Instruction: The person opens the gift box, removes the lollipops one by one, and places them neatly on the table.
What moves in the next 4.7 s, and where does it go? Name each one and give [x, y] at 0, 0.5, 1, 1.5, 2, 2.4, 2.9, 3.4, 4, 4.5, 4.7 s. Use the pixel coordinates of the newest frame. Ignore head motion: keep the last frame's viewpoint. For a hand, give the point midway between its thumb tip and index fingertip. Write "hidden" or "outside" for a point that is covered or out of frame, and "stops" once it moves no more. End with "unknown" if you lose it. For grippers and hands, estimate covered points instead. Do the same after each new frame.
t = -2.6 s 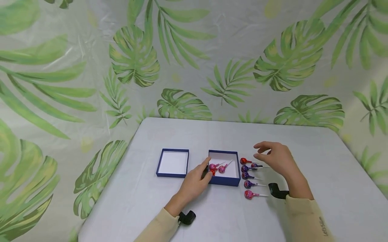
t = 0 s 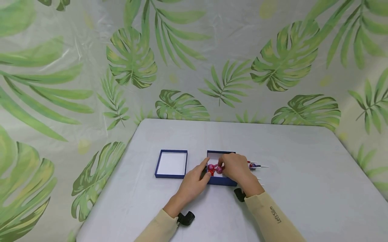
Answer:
pink lollipop: [219, 169] [219, 170] [217, 166] [218, 163] [221, 161] [229, 159] [239, 156] [247, 158] [254, 167] [256, 171] [255, 172]
right hand: [224, 168] [225, 168] [223, 166] [224, 164] [227, 163] [235, 162] [245, 160] [253, 161] [261, 169] [261, 173] [261, 174]

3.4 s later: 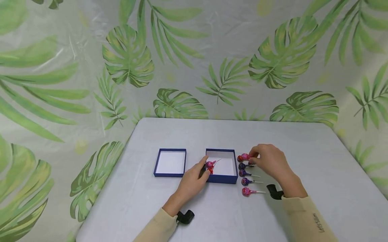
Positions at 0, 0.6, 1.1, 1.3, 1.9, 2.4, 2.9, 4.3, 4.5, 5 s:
pink lollipop: [246, 157] [253, 165] [254, 169] stops
right hand: [252, 159] [259, 167] [260, 171] [260, 172] [259, 173] [261, 172] [264, 168] [225, 162] [221, 164] [216, 168]

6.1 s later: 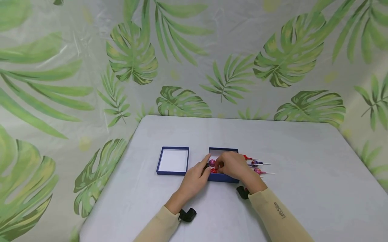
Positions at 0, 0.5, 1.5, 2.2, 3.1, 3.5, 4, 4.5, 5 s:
red lollipop: [213, 171] [213, 171] [216, 166] [221, 164] [229, 163] [235, 164] [243, 164] [250, 168] [256, 172]
right hand: [219, 170] [219, 170] [223, 166] [227, 165] [234, 164] [241, 164] [249, 165] [256, 169] [262, 174]

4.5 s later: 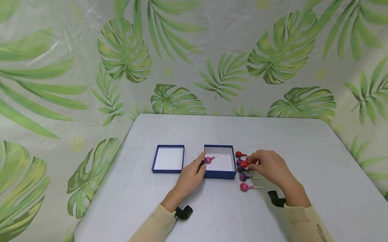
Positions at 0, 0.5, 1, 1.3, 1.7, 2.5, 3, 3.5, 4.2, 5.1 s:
red lollipop: [245, 164] [251, 168] [254, 172] stops
right hand: [251, 165] [256, 170] [259, 173] [260, 174] [259, 175] [262, 171] [257, 167] [246, 162] [226, 159] [213, 158]

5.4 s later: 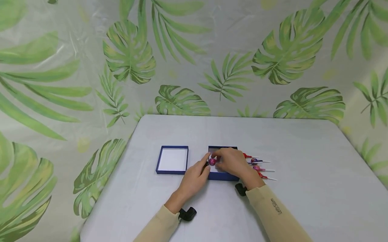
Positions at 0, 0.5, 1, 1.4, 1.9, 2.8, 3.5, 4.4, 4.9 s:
pink lollipop: [212, 161] [213, 164] [213, 163] [213, 162] [215, 157] [219, 156] [228, 156] [243, 161] [250, 168]
right hand: [216, 160] [216, 162] [216, 162] [216, 160] [218, 156] [222, 155] [231, 156] [247, 161] [256, 168]

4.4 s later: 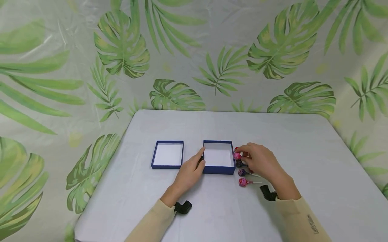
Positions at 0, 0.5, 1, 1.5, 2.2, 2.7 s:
pink lollipop: [238, 156] [245, 162] [252, 168] [255, 174] [255, 177] [255, 178]
right hand: [241, 156] [250, 163] [258, 169] [261, 175] [260, 179] [260, 179]

